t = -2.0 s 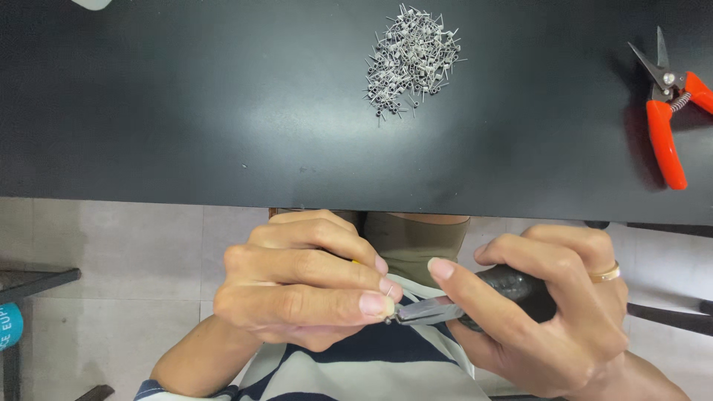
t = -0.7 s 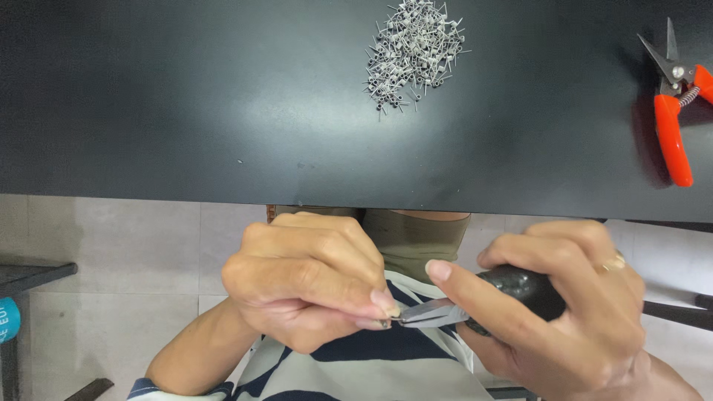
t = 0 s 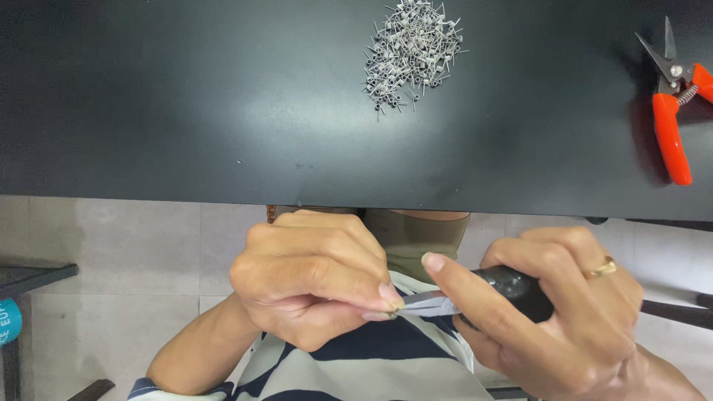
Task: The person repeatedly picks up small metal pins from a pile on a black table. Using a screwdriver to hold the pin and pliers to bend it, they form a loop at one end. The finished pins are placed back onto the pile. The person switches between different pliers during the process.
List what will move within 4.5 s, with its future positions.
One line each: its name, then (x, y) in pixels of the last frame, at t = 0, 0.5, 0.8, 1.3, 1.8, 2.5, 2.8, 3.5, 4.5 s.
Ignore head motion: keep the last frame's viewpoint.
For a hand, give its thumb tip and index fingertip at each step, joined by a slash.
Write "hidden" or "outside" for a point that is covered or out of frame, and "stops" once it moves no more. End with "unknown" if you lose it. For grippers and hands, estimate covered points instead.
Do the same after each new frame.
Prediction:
pliers with black taped handles: (490, 299) (498, 303) (497, 298) (486, 291) (485, 259) (405, 286) (396, 283) (413, 292) (409, 295)
black and yellow screwdriver: hidden hidden hidden (373, 260) (385, 264) (362, 212) (362, 209) (357, 218) (364, 219)
small coiled metal pin: (393, 313) (392, 322) (394, 317) (426, 270) (435, 263) (401, 211) (401, 205) (393, 215) (401, 216)
left hand: (395, 296)/(391, 296) (389, 308)/(385, 305) (391, 304)/(388, 305) (422, 262)/(424, 261) (390, 271)/(438, 267) (385, 228)/(397, 214) (383, 219)/(399, 202) (377, 227)/(391, 213) (383, 230)/(397, 216)
right hand: (486, 269)/(433, 259) (510, 267)/(438, 269) (505, 261)/(438, 268) (428, 288)/(446, 264) (438, 286)/(453, 245) (402, 286)/(370, 253) (396, 279)/(361, 256) (407, 290)/(376, 266) (401, 295)/(372, 274)

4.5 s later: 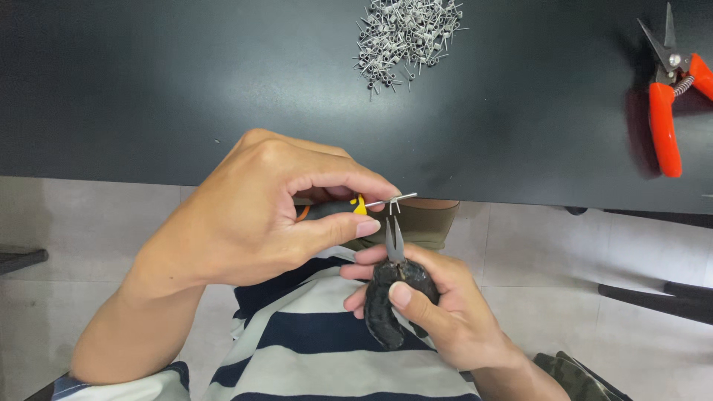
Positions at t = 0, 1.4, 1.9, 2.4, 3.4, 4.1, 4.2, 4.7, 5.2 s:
pliers with black taped handles: (399, 287) (442, 236) (453, 245) (561, 253) (710, 110) stops
black and yellow screwdriver: (353, 206) (318, 198) (193, 110) (152, 23) (275, 88) (270, 79) (269, 79) (325, 36) (342, 23)
small coiled metal pin: (393, 204) (357, 201) (286, 121) outside hidden hidden hidden hidden hidden
pile of small metal pins: (407, 38) (407, 38) (407, 38) (407, 38) (407, 38) (400, 48) (400, 48) (403, 54) (398, 56)
left hand: (374, 218)/(389, 204) (335, 216)/(355, 201) (228, 156)/(251, 86) (194, 55)/outside (297, 89)/(302, 101) (299, 91)/(293, 106) (298, 92)/(289, 109) (349, 54)/(349, 10) (367, 44)/(364, 3)
right hand: (391, 287)/(360, 264) (442, 244)/(427, 210) (447, 239)/(442, 214) (547, 243)/(537, 205) outside outside outside outside (438, 9)/outside

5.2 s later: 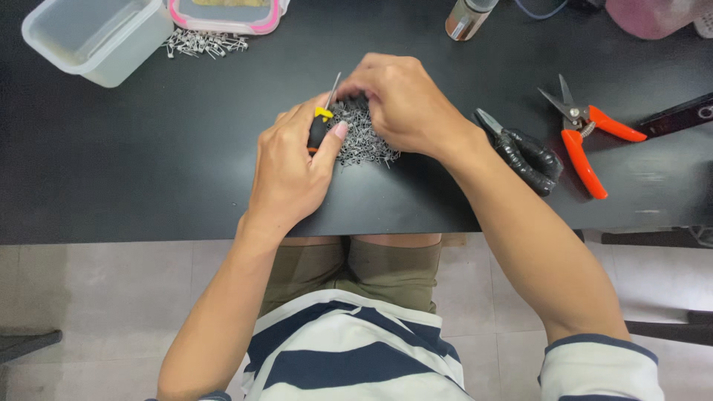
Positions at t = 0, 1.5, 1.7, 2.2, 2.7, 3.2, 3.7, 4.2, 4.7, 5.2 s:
pliers with black taped handles: (521, 154) (521, 154) (521, 154) (521, 154) (521, 154) (521, 154) (505, 168) (427, 231) (424, 233) (437, 243)
black and yellow screwdriver: (322, 117) (324, 193) (344, 223) (364, 257) (370, 268) (374, 273) (360, 234) (362, 222) (360, 222) (353, 220)
small coiled metal pin: hidden (399, 190) (417, 208) (423, 239) (415, 256) (406, 266) (387, 216) (388, 196) (387, 198) (382, 201)
pile of small metal pins: (363, 134) (369, 148) stops
left hand: (340, 128)/(336, 103) (339, 203)/(347, 181) (350, 224)/(369, 204) (377, 263)/(397, 254) (383, 281)/(400, 262) (384, 283)/(414, 267) (371, 240)/(392, 207) (371, 232)/(385, 188) (366, 233)/(380, 186) (367, 230)/(375, 190)
right hand: (388, 101)/(339, 94) (403, 195)/(406, 200) (418, 199)/(422, 204) (427, 241)/(424, 239) (413, 260)/(420, 257) (415, 267)/(430, 247) (504, 182)/(507, 136) (437, 225)/(433, 194) (432, 223)/(432, 194) (452, 229)/(443, 210)

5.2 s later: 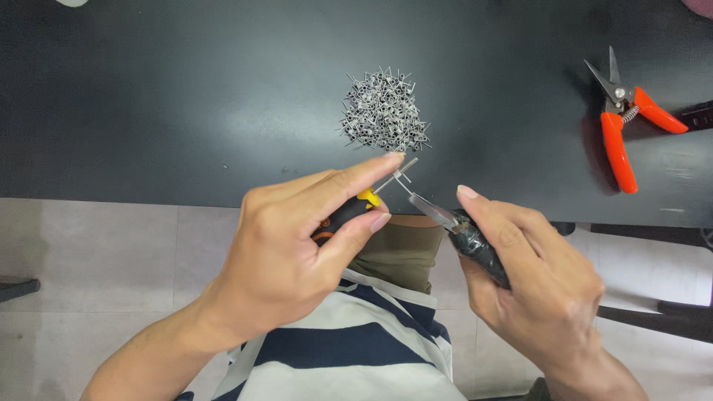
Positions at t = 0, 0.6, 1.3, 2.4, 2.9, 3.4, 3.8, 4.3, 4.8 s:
pliers with black taped handles: (472, 239) (467, 235) (469, 239) (469, 244) (472, 246) (471, 249) (471, 256) (462, 275) (491, 285)
black and yellow screwdriver: (364, 199) (362, 215) (368, 208) (369, 223) (362, 229) (361, 228) (358, 228) (339, 232) (326, 249)
small coiled metal pin: (400, 178) (400, 199) (401, 194) (403, 209) (395, 214) (390, 220) (390, 222) (387, 223) (376, 251)
left hand: (381, 213)/(395, 165) (376, 229)/(401, 193) (386, 224)/(396, 182) (380, 237)/(400, 208) (380, 238)/(391, 223) (381, 222)/(387, 228) (381, 222)/(387, 231) (375, 216)/(386, 215) (369, 247)/(370, 234)
right hand: (475, 216)/(469, 194) (464, 218)/(450, 200) (459, 235)/(451, 205) (471, 231)/(455, 212) (481, 236)/(453, 207) (479, 236)/(453, 211) (475, 247)/(452, 222) (446, 278)/(440, 239) (464, 287)/(454, 238)

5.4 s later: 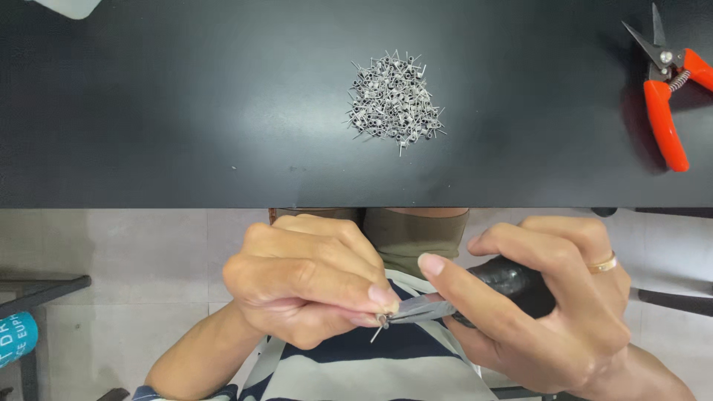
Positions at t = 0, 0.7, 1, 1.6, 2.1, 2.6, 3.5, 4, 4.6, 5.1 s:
pliers with black taped handles: (490, 295) (492, 303) (492, 295) (532, 266) (496, 308) (489, 303) (493, 301) (490, 295) (491, 301) (497, 299)
left hand: (382, 307)/(384, 295) (379, 294)/(381, 302) (382, 282)/(382, 296) (380, 299)/(373, 296) (377, 313)/(374, 312) (367, 307)/(368, 314) (376, 318)/(375, 309) (379, 296)/(380, 297) (383, 308)/(379, 307) (388, 316)/(386, 309)
right hand: (462, 255)/(429, 264) (518, 269)/(432, 268) (491, 267)/(432, 260) (521, 245)/(484, 222) (459, 302)/(438, 276) (462, 258)/(432, 266) (460, 275)/(426, 270) (504, 254)/(428, 258) (465, 264)/(428, 269) (466, 288)/(446, 258)

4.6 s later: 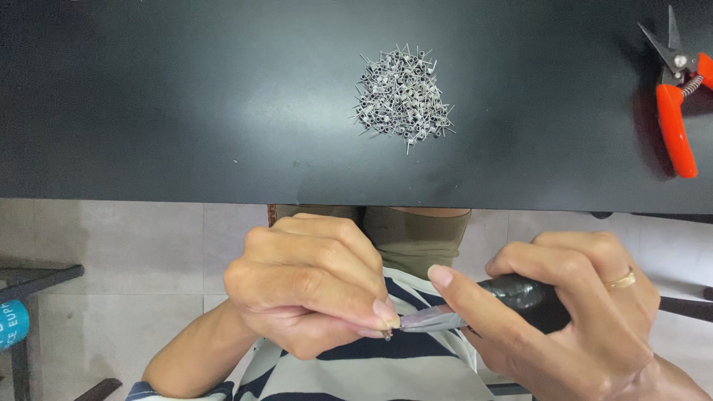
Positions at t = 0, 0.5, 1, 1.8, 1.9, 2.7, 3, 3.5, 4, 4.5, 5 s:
pliers with black taped handles: (501, 309) (510, 307) (479, 237) (408, 280) (401, 282) (410, 292) (406, 286) (420, 300) (437, 271) (467, 231) (461, 263)
black and yellow screwdriver: hidden hidden (377, 256) (356, 206) (358, 207) (350, 209) (352, 212) (346, 204) (351, 202) (371, 225) (262, 152)
small coiled metal pin: (391, 331) (403, 323) (426, 248) (399, 206) (400, 205) (389, 208) (392, 211) (385, 202) (395, 199) (418, 222) (305, 147)
left hand: (392, 314)/(388, 313) (399, 324)/(397, 316) (387, 268)/(424, 243) (383, 225)/(397, 209) (384, 224)/(396, 211) (373, 223)/(388, 203) (377, 227)/(387, 215) (368, 219)/(381, 197) (375, 217)/(392, 196) (397, 242)/(419, 228) (282, 169)/(306, 152)
right hand: (475, 269)/(436, 273) (477, 295)/(457, 263) (432, 240)/(452, 219) (401, 282)/(374, 246) (395, 282)/(367, 251) (400, 290)/(373, 266) (400, 278)/(371, 261) (409, 294)/(381, 271) (426, 271)/(399, 255) (419, 228)/(447, 208) (459, 274)/(443, 240)

